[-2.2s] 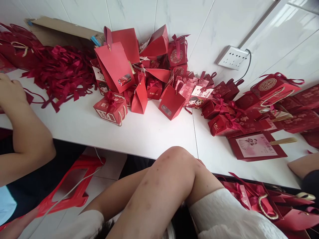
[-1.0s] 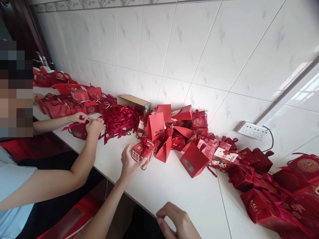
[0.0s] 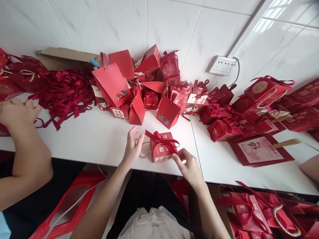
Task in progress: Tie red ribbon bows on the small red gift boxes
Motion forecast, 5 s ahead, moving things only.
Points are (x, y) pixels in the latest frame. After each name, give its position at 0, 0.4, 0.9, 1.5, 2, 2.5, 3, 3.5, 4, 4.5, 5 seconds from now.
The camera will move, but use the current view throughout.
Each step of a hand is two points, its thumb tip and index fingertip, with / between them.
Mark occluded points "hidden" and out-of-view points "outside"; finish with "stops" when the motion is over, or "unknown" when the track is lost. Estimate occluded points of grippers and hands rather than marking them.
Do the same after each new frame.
red satin ribbon: (162, 141) (160, 141) (161, 138) (167, 115) (165, 148) (160, 147) (159, 150) (160, 152) (160, 151) (169, 145) (178, 141)
left hand: (142, 136)/(138, 129) (150, 129)/(149, 135) (114, 116)/(109, 123) (189, 85)/(178, 94) (166, 152)/(161, 138) (160, 142)/(160, 143) (159, 143)/(159, 144) (159, 145)/(160, 145) (158, 143)/(159, 146) (159, 144)/(158, 145) (154, 137)/(153, 137)
right hand: (173, 154)/(178, 160) (173, 151)/(174, 159) (222, 149)/(221, 155) (211, 90)/(187, 100) (165, 138)/(161, 139) (167, 143)/(164, 145) (165, 145)/(166, 147) (166, 146)/(166, 146) (168, 150)/(165, 151) (186, 140)/(185, 140) (225, 137)/(221, 139)

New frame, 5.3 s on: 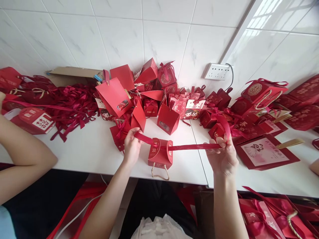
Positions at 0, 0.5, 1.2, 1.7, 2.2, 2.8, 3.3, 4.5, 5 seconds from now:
red satin ribbon: (174, 147) (174, 148) (174, 149) (170, 148) (170, 146) (173, 114) (161, 104) (166, 118) (171, 109)
left hand: (141, 134)/(139, 131) (135, 141)/(138, 143) (130, 136)/(127, 146) (128, 131)/(127, 124) (126, 130)/(109, 114) (161, 110)/(141, 83) (163, 116)/(150, 85) (161, 110)/(162, 116) (166, 110)/(160, 114)
right hand: (228, 145)/(225, 137) (243, 147)/(239, 147) (242, 148)/(236, 147) (224, 144)/(218, 147) (224, 142)/(217, 144) (176, 116)/(174, 119) (169, 111)/(168, 115) (188, 114)/(186, 115) (177, 115)/(176, 117)

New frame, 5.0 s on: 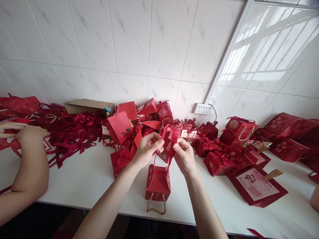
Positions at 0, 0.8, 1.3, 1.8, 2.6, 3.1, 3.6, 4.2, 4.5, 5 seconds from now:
red satin ribbon: (168, 139) (172, 142) (172, 148) (171, 141) (165, 146) (169, 151) (178, 169) (157, 167) (158, 173) (161, 179)
left hand: (165, 140)/(160, 143) (165, 145)/(169, 144) (162, 142)/(166, 139) (175, 150)/(171, 148) (165, 137)/(162, 142) (166, 152)/(165, 155) (166, 176)/(164, 180) (131, 157)/(131, 162) (127, 162)/(125, 166) (118, 168)/(115, 172)
right hand: (173, 144)/(173, 146) (174, 151)/(176, 139) (181, 163)/(179, 144) (172, 145)/(180, 140) (170, 160)/(167, 161) (162, 164)/(168, 163) (175, 176)/(178, 173) (189, 166)/(196, 162) (197, 176)/(209, 173) (200, 185)/(212, 182)

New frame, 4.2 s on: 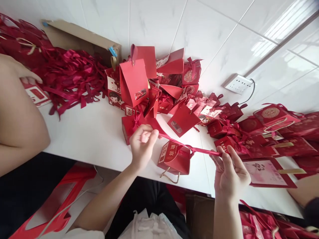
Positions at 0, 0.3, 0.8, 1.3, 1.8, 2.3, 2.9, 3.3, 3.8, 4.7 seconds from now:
small red gift box with gold rope handles: (175, 158) (175, 158) (175, 158) (177, 158) (172, 159) (164, 163) (164, 163) (163, 163) (165, 163) (164, 166)
red satin ribbon: (185, 146) (180, 150) (179, 154) (182, 155) (178, 159) (166, 161) (164, 162) (164, 162) (166, 163) (163, 157)
left hand: (157, 130)/(154, 135) (147, 132)/(144, 137) (132, 136)/(129, 139) (173, 152)/(170, 151) (169, 160)/(159, 164) (154, 162)/(144, 166) (153, 161)/(141, 166) (153, 161)/(143, 166) (152, 158)/(145, 165) (157, 161)/(155, 164)
right hand: (224, 152)/(227, 148) (223, 161)/(231, 158) (217, 166)/(225, 164) (196, 157)/(192, 157) (183, 153)/(188, 163) (174, 155)/(180, 163) (177, 156)/(183, 164) (176, 157)/(181, 164) (183, 164)/(179, 167) (169, 155)/(161, 156)

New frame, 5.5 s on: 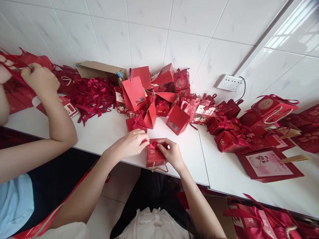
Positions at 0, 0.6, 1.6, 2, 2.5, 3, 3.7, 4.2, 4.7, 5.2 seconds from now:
red satin ribbon: (154, 144) (154, 144) (153, 145) (156, 144) (160, 141) (156, 144) (157, 145) (163, 143) stops
left hand: (148, 142)/(147, 146) (149, 142)/(150, 147) (148, 143)/(144, 147) (158, 141)/(159, 144) (166, 141)/(165, 141) (154, 142)/(154, 142) (156, 147)/(157, 148) (160, 142)/(161, 146) (159, 141)/(158, 144) (162, 143)/(159, 143)
right hand: (158, 144)/(155, 143) (158, 143)/(156, 143) (158, 143)/(157, 144) (159, 144)/(157, 144) (158, 144)/(163, 144) (158, 144)/(164, 146) stops

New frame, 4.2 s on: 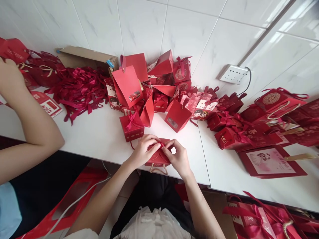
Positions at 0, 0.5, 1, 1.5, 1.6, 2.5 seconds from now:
left hand: (159, 143)/(160, 148) (158, 143)/(157, 145) (161, 145)/(158, 144) (161, 143)/(157, 145) (161, 142)/(157, 145) (150, 147)/(149, 150)
right hand: (163, 146)/(165, 149) (163, 146)/(164, 149) (162, 146)/(163, 148) (166, 145)/(165, 146) (166, 147)/(165, 148) (172, 148)/(169, 150)

